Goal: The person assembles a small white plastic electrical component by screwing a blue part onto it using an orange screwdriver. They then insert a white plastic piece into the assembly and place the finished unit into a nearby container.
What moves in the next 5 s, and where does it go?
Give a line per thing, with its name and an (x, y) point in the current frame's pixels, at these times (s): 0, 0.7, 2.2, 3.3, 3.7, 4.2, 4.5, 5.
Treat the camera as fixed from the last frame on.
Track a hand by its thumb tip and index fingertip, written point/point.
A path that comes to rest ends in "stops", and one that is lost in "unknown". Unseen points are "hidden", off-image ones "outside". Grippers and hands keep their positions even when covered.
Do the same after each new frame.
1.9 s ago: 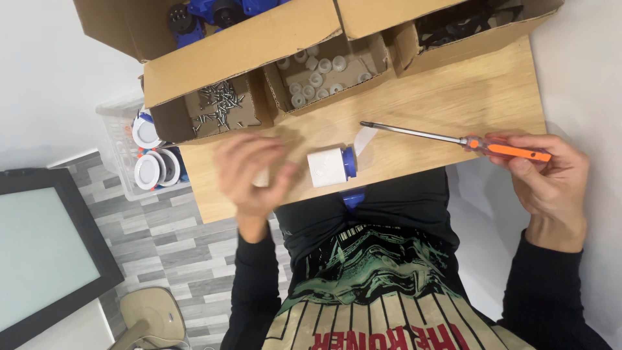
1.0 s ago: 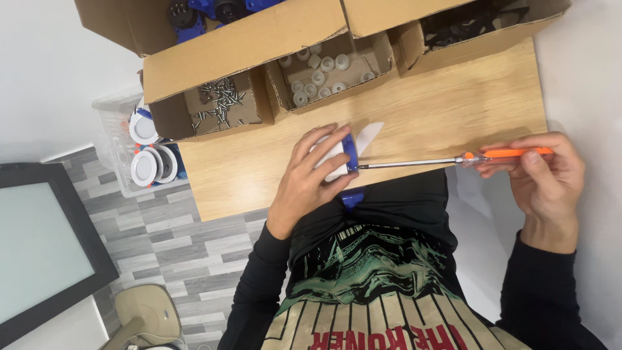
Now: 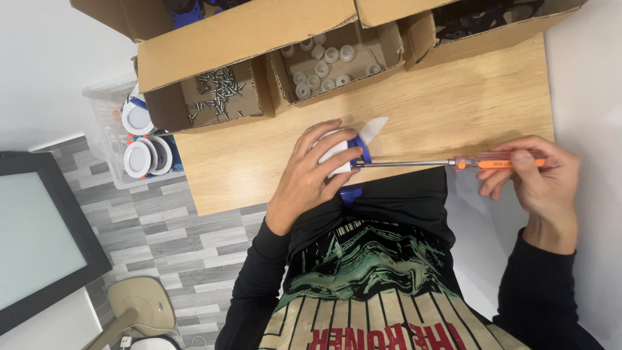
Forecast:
right hand: (512, 153)/(497, 153) (492, 174)/(499, 165) (486, 171)/(499, 144) (493, 158)/(493, 140) (487, 167)/(498, 138) (493, 165)/(506, 145) (504, 156)/(487, 141) (496, 174)/(502, 165)

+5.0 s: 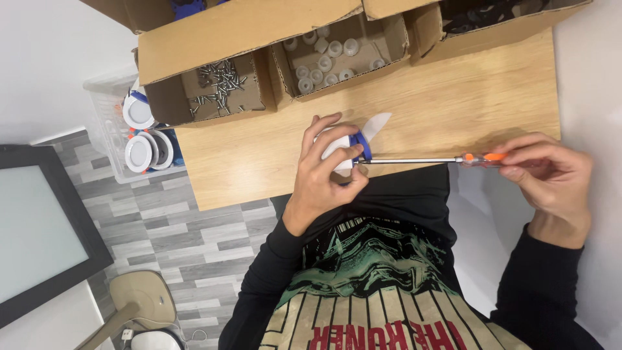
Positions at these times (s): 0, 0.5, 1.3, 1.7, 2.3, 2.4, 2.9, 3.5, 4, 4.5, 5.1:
orange-handled screwdriver: (455, 159) (457, 160) (468, 156) (480, 126) (457, 113) (457, 111) (463, 109) (463, 109) (463, 109) (463, 109) (450, 104)
blue socket with flip lid and black back: (362, 147) (363, 147) (356, 148) (356, 148) (362, 155) (362, 156) (333, 148) (321, 158) (336, 153) outside hidden
white square plastic housing: (337, 155) (339, 155) (332, 152) (332, 152) (346, 158) (345, 159) hidden hidden hidden (326, 143) (326, 143)
small silver screw: (357, 161) (357, 162) (256, 119) (188, 90) hidden hidden hidden hidden hidden hidden hidden
left hand: (356, 162)/(358, 156) (357, 162)/(359, 157) (347, 154)/(341, 151) (201, 92)/(194, 113) (371, 169)/(372, 132) (378, 173)/(374, 131) (357, 169)/(350, 127) (345, 180)/(329, 147) (356, 183)/(335, 143) outside unknown
right hand: (500, 171)/(507, 162) (511, 169)/(492, 151) (511, 169)/(518, 155) (511, 141)/(520, 128) (491, 131)/(495, 118) (491, 128)/(495, 114) (407, 136)/(418, 113) (340, 130)/(319, 116) (359, 127)/(352, 119) (571, 28)/(573, 17) (421, 93)/(424, 84)

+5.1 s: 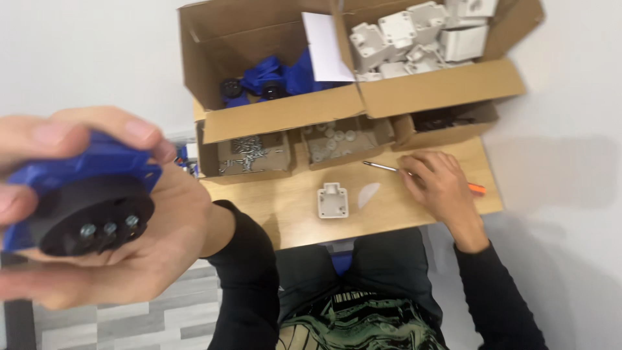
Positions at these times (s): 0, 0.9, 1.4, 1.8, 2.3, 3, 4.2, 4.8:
orange-handled screwdriver: (423, 178) (493, 85) (413, 105) (414, 104) (423, 96) (408, 107) (384, 94) (374, 127)
blue socket with flip lid and black back: (83, 194) (133, 125) (220, 110) (264, 105) (278, 101) (253, 99) (263, 68) (237, 110)
left hand: outside/(27, 185) (88, 135)/(130, 94) (183, 96)/(235, 86) (253, 81)/(288, 79) (257, 67)/(299, 77) (235, 74)/(271, 68) (239, 35)/(276, 44) (215, 86)/(262, 83)
right hand: (402, 171)/(404, 164) (490, 90)/(488, 65) (392, 95)/(383, 111) (377, 92)/(362, 104) (383, 82)/(377, 106) (393, 88)/(352, 106) (370, 92)/(329, 88) (352, 132)/(322, 118)

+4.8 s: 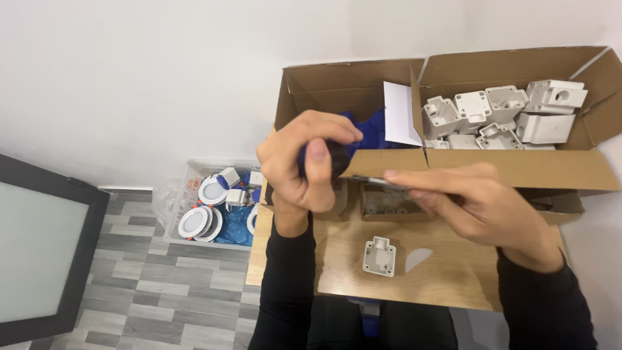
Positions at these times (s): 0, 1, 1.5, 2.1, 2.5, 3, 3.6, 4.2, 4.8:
orange-handled screwdriver: (442, 194) (506, 179) (471, 169) (594, 122) outside (520, 137) (483, 164) (508, 128) (446, 175)
blue socket with flip lid and black back: (327, 158) (368, 144) (346, 129) (317, 83) (311, 96) (372, 109) (437, 136) (408, 149) (411, 138)
left hand: (318, 139)/(351, 140) (350, 108)/(380, 126) (333, 112)/(350, 107) (312, 109)/(299, 55) (335, 130)/(295, 67) (385, 145)/(378, 76) (432, 130)/(448, 102) (392, 110)/(428, 129) (395, 117)/(415, 119)
right hand: (417, 194)/(391, 176) (449, 168)/(413, 160) (460, 152)/(405, 148) (589, 113)/(582, 89) outside (496, 126)/(509, 95) (421, 160)/(451, 112) (492, 116)/(477, 153) (410, 172)/(433, 126)

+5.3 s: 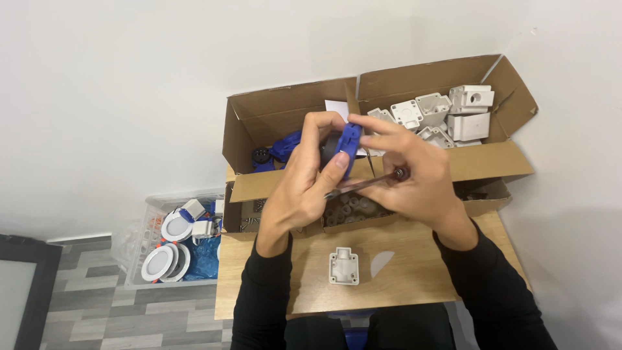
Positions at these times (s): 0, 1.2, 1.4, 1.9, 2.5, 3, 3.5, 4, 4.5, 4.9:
orange-handled screwdriver: (377, 180) (433, 167) (439, 164) (445, 171) (459, 164) (464, 193) (446, 176) (423, 177) (413, 176) (408, 178)
blue socket with flip lid and black back: (342, 151) (354, 138) (358, 142) (354, 146) (359, 150) (362, 147) (315, 150) (246, 125) (226, 96) (225, 121)
left hand: (344, 155)/(345, 131) (343, 151)/(345, 119) (351, 160)/(347, 123) (358, 170)/(351, 111) (365, 169)/(362, 146) (371, 171)/(359, 119) (349, 163)/(312, 131) (211, 125)/(240, 103) (196, 111)/(219, 71) (185, 100)/(233, 96)
right hand: (347, 181)/(365, 144) (382, 149)/(378, 124) (391, 141)/(383, 115) (380, 163)/(381, 141) (386, 148)/(390, 129) (399, 149)/(397, 113) (397, 134)/(392, 108) (382, 138)/(378, 119) (375, 144)/(372, 123) (374, 144)/(371, 127)

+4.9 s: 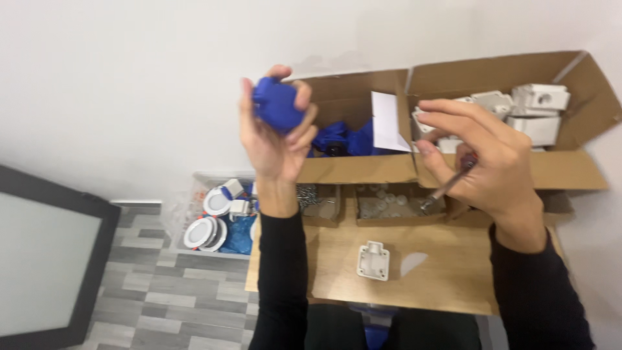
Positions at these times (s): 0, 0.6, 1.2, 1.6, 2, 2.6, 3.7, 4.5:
orange-handled screwdriver: (455, 177) (456, 180) (445, 204) (448, 257) (467, 248) (479, 249) (465, 246) (465, 246)
blue socket with flip lid and black back: (278, 105) (305, 119) (289, 113) hidden hidden hidden hidden hidden
thin translucent white plastic piece: (412, 262) (412, 262) (412, 262) (412, 262) (412, 262) hidden (410, 276) (371, 267)
left hand: (244, 83)/(288, 81) (293, 94)/(299, 100) (323, 102)/(307, 115) (331, 147)/(319, 147) (344, 171)/(338, 165) (380, 235)/(395, 226) (382, 283)/(364, 238) (370, 290)/(368, 244)
right hand: (421, 139)/(421, 122) (422, 143)/(420, 133) (405, 205)/(450, 211) (437, 262)/(443, 258) (455, 243)/(452, 239) (457, 261)/(458, 259) (415, 275)/(410, 268) (375, 275)/(366, 268)

